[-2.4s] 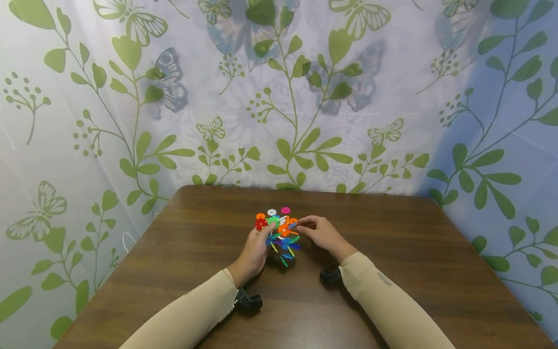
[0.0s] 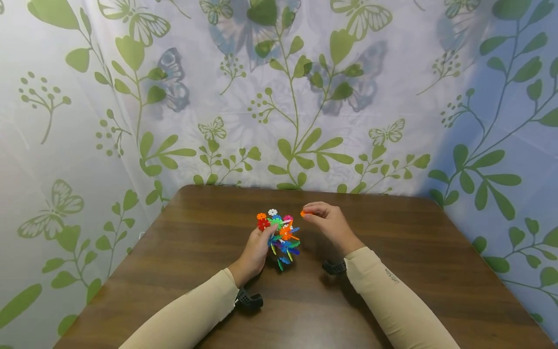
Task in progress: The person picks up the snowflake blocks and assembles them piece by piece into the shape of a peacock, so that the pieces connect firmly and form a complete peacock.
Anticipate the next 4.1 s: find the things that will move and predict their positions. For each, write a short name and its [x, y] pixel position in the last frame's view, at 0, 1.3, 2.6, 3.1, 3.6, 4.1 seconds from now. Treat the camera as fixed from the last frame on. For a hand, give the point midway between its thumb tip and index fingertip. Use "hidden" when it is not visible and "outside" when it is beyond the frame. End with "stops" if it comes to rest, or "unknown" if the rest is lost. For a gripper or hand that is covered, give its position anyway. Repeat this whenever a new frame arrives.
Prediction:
orange snowflake block: [303, 213] [291, 226] [288, 228] [287, 223] hidden hidden
right hand: [307, 214] [295, 225] [293, 221] [300, 216] [289, 219] [292, 225]

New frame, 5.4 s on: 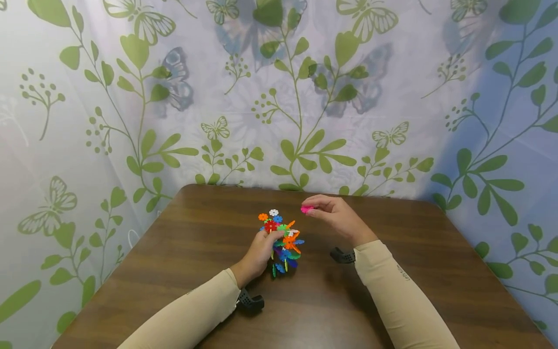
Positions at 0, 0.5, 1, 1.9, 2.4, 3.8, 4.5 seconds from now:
multicolored snowflake block assembly: [284, 248] [287, 252] [288, 252] [286, 251] [284, 245] [281, 234] [284, 245]
pink snowflake block: [307, 208] [298, 226] [296, 227] [289, 226] hidden hidden hidden
white snowflake block: hidden hidden hidden hidden hidden [297, 238] [300, 213]
left hand: [291, 235] [295, 241] [297, 240] [291, 239] [288, 231] [276, 218] [278, 220]
right hand: [310, 211] [300, 227] [297, 228] [292, 229] [299, 209] [303, 240] [306, 215]

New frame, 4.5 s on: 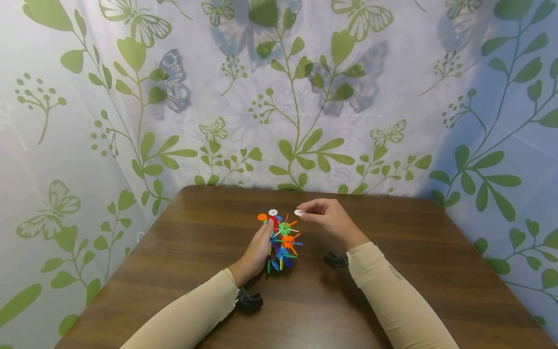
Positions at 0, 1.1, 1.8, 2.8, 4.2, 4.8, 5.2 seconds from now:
white snowflake block: [298, 212] [290, 224] [290, 225] hidden hidden hidden hidden
left hand: [276, 220] [287, 226] [287, 228] [267, 217] [276, 221] [288, 225] [291, 229]
right hand: [304, 214] [294, 224] [293, 223] [300, 217] [301, 213] [292, 219] [293, 220]

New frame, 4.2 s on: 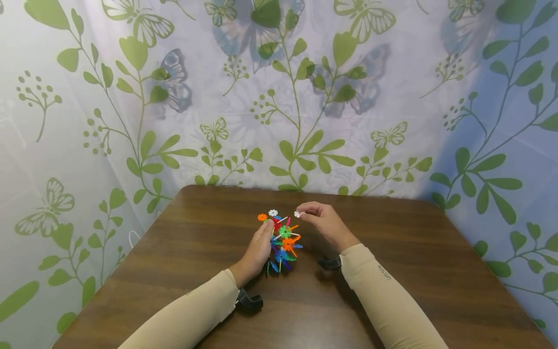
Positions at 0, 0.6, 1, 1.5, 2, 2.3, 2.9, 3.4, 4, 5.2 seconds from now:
multicolored snowflake block assembly: [283, 245] [288, 252] [289, 252] [289, 253] [287, 252] [280, 244] [285, 244] [300, 242] [335, 243] [353, 243]
white snowflake block: [297, 213] [290, 221] [292, 222] [290, 221] [287, 220] hidden hidden hidden hidden hidden
left hand: [277, 221] [289, 225] [292, 229] [292, 229] [285, 224] [273, 219] [277, 221] [289, 224] [319, 230] [331, 231]
right hand: [302, 214] [293, 220] [294, 221] [291, 221] [288, 221] [291, 218] [298, 236] [316, 235] [350, 233] [366, 233]

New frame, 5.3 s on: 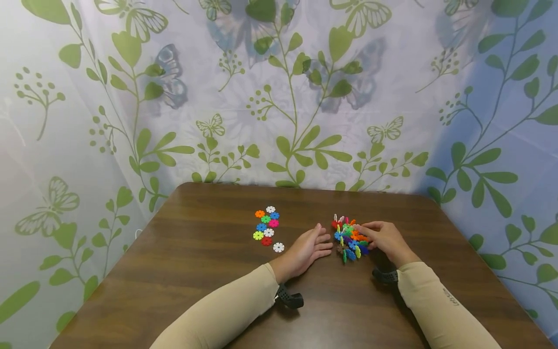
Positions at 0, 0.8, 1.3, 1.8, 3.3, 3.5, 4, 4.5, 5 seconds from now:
white snowflake block: [278, 247] [278, 247] [278, 247] [279, 253] [287, 242] [287, 239] stops
red snowflake block: [266, 240] hidden hidden [267, 241] [277, 243] [276, 244] [279, 241] stops
left hand: [327, 227] [282, 227] [275, 242] [275, 244] [280, 246] [281, 245] [281, 242] stops
right hand: [363, 228] [366, 216] [282, 245] [283, 255] [289, 240] [292, 235] [293, 236] [293, 234] [289, 238]

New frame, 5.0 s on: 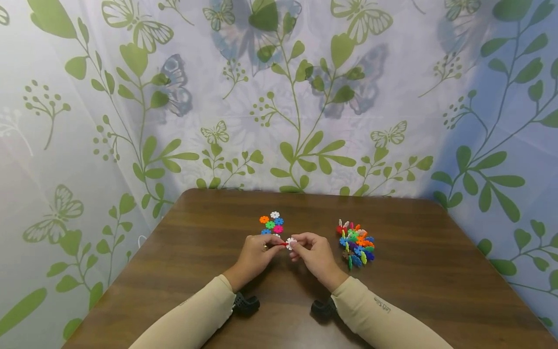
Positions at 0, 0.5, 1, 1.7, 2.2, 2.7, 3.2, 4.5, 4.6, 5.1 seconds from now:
red snowflake block: [283, 244] [286, 244] [289, 240] [291, 238] [294, 238] stops
yellow snowflake block: hidden hidden [264, 241] [269, 245] [273, 247] [281, 247] [284, 248] [281, 243] stops
left hand: [288, 248] [288, 246] [269, 242] [274, 247] [278, 248] [284, 249] [286, 251] [284, 245] stops

